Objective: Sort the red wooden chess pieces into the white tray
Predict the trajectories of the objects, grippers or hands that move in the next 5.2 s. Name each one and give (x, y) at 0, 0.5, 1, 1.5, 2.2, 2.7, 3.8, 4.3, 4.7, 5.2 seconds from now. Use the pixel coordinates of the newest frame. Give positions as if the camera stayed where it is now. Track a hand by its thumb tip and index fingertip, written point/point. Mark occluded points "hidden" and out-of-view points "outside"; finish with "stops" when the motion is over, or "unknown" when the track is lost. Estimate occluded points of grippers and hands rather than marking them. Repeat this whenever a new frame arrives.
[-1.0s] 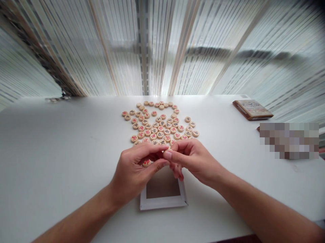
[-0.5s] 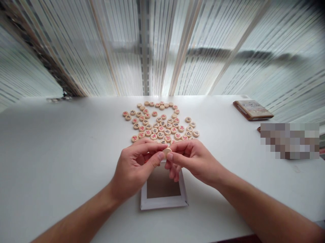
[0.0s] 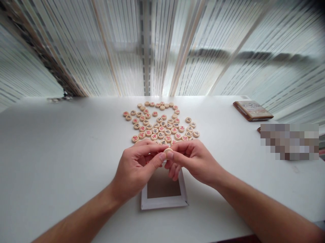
wooden chess piece with black character: (168, 153) (168, 150) (168, 149) (166, 150) (164, 158) (157, 164) stops
left hand: (167, 155)/(172, 149) (167, 157)/(169, 145) (167, 156)/(168, 144) (164, 151)/(170, 154) (139, 131)/(151, 140) (143, 133)/(151, 143) (141, 133)/(150, 142) (135, 129)/(141, 137) (138, 131)/(143, 138) (139, 131)/(144, 139)
right hand: (162, 162)/(167, 165) (170, 144)/(167, 164) (169, 145)/(168, 162) (164, 153)/(171, 159) (160, 165)/(162, 159) (157, 167)/(160, 165) (159, 163)/(163, 165) (172, 137)/(171, 139) (161, 119)/(162, 120) (153, 120)/(154, 114)

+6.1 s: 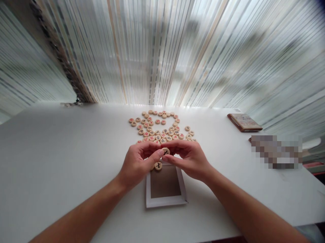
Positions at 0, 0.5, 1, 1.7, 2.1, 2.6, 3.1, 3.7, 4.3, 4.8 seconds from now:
left hand: (166, 151)/(166, 151) (165, 150)/(164, 150) (166, 151)/(168, 153) (168, 153)/(169, 143) (168, 156)/(170, 144) (167, 159)/(171, 149) (168, 156)/(168, 145) (168, 159)/(172, 149) (168, 158)/(170, 147) (170, 161)/(174, 150)
right hand: (162, 159)/(160, 147) (165, 155)/(164, 148) (163, 156)/(165, 150) (167, 152)/(163, 140) (165, 158)/(163, 143) (164, 157)/(167, 154) (166, 155)/(163, 150) (164, 157)/(169, 157) (166, 153)/(165, 156) (165, 157)/(168, 157)

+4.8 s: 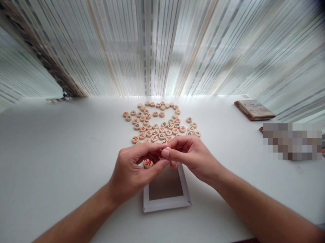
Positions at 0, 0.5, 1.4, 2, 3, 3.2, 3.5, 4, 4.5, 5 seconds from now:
wooden chess piece with black character: (165, 151) (162, 144) (164, 143) (163, 143) (163, 143) (162, 143) (163, 146) stops
left hand: (168, 161)/(172, 148) (162, 148)/(162, 141) (162, 146)/(162, 140) (164, 145)/(163, 139) (163, 148)/(161, 139) (163, 146)/(160, 138) (164, 144)/(163, 142) (168, 152)/(167, 142) (169, 159)/(172, 149) (165, 152)/(168, 141)
right hand: (160, 158)/(165, 157) (165, 149)/(159, 142) (164, 148)/(163, 139) (165, 148)/(162, 137) (163, 151)/(162, 140) (164, 148)/(160, 138) (163, 153)/(160, 147) (164, 148)/(166, 153) (161, 152)/(171, 157) (164, 155)/(160, 146)

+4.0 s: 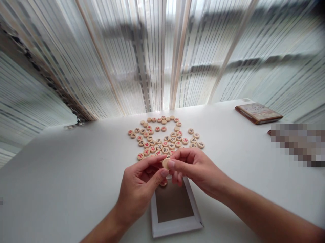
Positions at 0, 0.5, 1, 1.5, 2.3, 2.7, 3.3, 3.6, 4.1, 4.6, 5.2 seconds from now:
left hand: (170, 169)/(169, 159) (173, 176)/(175, 166) (168, 169)/(169, 157) (171, 175)/(174, 162) (169, 171)/(174, 159) (168, 171)/(174, 159) (167, 170)/(173, 158) (167, 167)/(171, 161) (164, 163)/(168, 155) (166, 165)/(173, 163) (166, 165)/(170, 169)
right hand: (165, 167)/(169, 170) (163, 171)/(175, 174) (166, 173)/(163, 164) (165, 171)/(172, 173) (167, 177)/(170, 170) (167, 173)/(167, 169) (167, 185)/(168, 165) (164, 185)/(168, 166) (166, 170)/(163, 160) (165, 166)/(170, 165) (167, 170)/(166, 163)

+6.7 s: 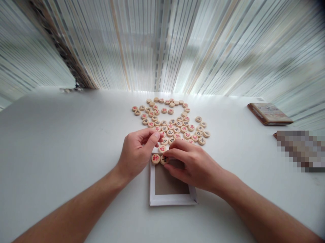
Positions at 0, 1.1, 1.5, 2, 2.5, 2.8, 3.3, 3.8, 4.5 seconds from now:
wooden chess piece with red character: (167, 102) (167, 102) (167, 102) (167, 102) (167, 102) (167, 102) (167, 102) (167, 102) (174, 116)
left hand: (160, 132)/(164, 140) (148, 125)/(148, 133) (147, 124)/(147, 132) (150, 128)/(152, 133) (151, 129)/(153, 133) (141, 119)/(143, 124) (134, 117)/(138, 121) (139, 116)/(142, 122) (147, 121)/(147, 128)
right hand: (168, 162)/(164, 160) (200, 119)/(195, 121) (203, 116)/(198, 120) (189, 128)/(187, 129) (201, 118)/(195, 120) (222, 108)/(215, 111) (208, 114)/(205, 119) (173, 102)/(173, 102) (167, 120)/(170, 120)

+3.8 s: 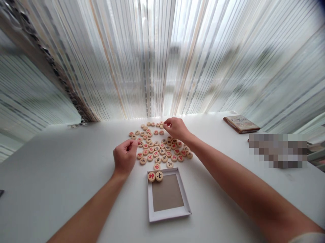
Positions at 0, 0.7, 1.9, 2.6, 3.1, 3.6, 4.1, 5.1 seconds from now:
wooden chess piece with red character: (158, 125) (163, 138) (164, 162) (165, 163) (164, 161) (164, 164) (164, 161) (165, 161)
left hand: (137, 142)/(140, 146) (143, 145)/(144, 151) (161, 166)/(163, 163) (162, 166)/(166, 159) (164, 169)/(166, 156) (163, 163)/(165, 162) (165, 167)/(166, 157) (166, 168)/(166, 157)
right hand: (163, 125)/(163, 125) (159, 142)/(162, 142) (163, 169)/(165, 162) (164, 166)/(164, 161) (166, 161)/(162, 158) (164, 169)/(163, 163) (165, 161)/(163, 158) (164, 168)/(162, 160)

